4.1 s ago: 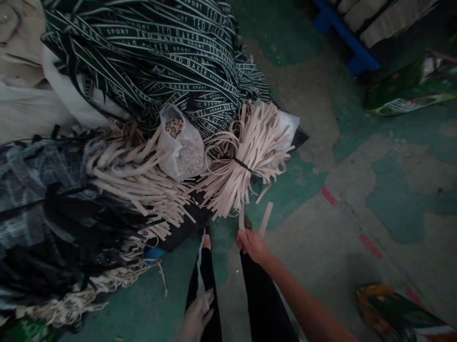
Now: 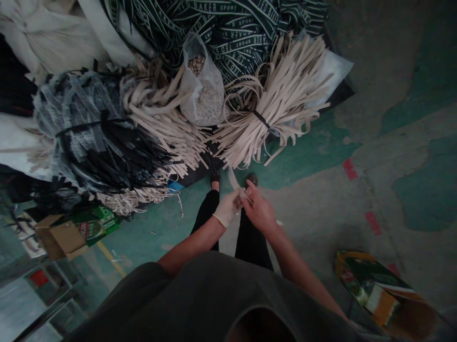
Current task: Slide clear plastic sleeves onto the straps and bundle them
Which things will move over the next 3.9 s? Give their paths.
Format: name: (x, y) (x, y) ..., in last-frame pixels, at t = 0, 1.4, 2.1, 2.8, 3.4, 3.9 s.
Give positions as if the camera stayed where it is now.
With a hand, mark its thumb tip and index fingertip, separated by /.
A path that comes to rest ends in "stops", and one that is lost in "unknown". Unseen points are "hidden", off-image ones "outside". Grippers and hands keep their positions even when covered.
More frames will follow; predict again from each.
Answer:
beige strap: (245, 197) (246, 202) (236, 221) (243, 180) (239, 177) (243, 184)
clear plastic sleeve: (234, 181) (236, 182) (234, 212) (247, 162) (239, 167) (245, 189)
left hand: (237, 188)/(241, 189) (249, 202)/(251, 203) unknown
right hand: (245, 199)/(248, 183) (241, 189)/(237, 194) (241, 249)/(239, 259) (242, 187)/(239, 191) (239, 195)/(239, 200) (245, 197)/(239, 202)

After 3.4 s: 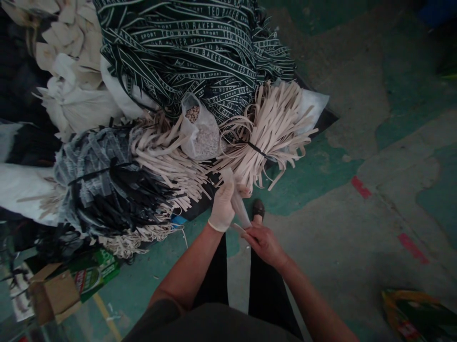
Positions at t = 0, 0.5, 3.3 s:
beige strap: (239, 215) (244, 223) (218, 242)
clear plastic sleeve: (238, 204) (246, 229) (218, 242)
left hand: (231, 182)/(241, 179) (242, 194)/(243, 194) (227, 195)/(227, 193)
right hand: (242, 234)/(243, 239) (248, 238)/(243, 243) (253, 151)/(259, 151)

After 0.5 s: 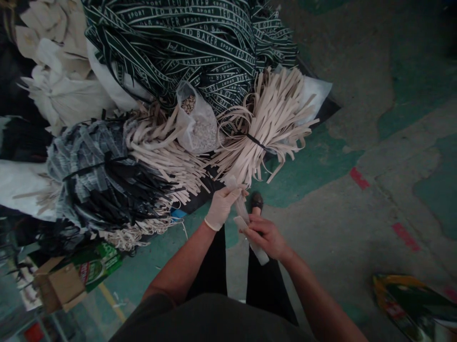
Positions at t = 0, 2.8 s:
beige strap: (243, 217) (218, 235)
clear plastic sleeve: (246, 222) (218, 235)
left hand: (241, 188)/(243, 187) (227, 189)/(227, 187)
right hand: (247, 231)/(242, 236) (252, 144)/(259, 143)

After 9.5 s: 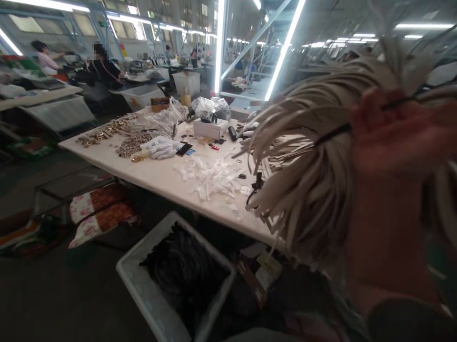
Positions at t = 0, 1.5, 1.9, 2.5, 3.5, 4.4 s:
beige strap: hidden (258, 230) (301, 241) (361, 257) stops
bundle of beige straps with black tie: (343, 143) (348, 152) (348, 152) (348, 152) (348, 152) hidden
black fabric strip with white label: (256, 187) hidden hidden hidden (257, 202) (214, 283)
right hand: outside/(388, 84) (268, 232)/(261, 229) unknown

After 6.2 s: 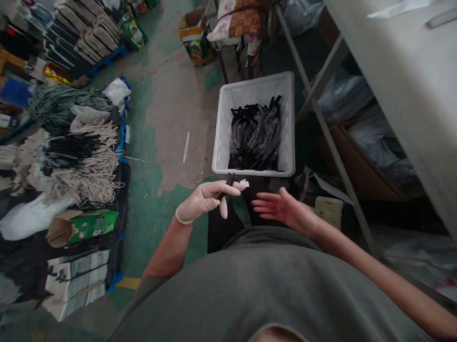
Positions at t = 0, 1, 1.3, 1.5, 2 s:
black fabric strip with white label: (234, 184) (247, 191) (238, 192) (236, 194) (241, 197)
left hand: (219, 200)/(236, 192) (229, 200)/(236, 181) unknown
right hand: (268, 185)/(250, 197) (257, 201)/(247, 201) (267, 196)/(248, 186) (262, 202)/(250, 190) (256, 204)/(250, 201)

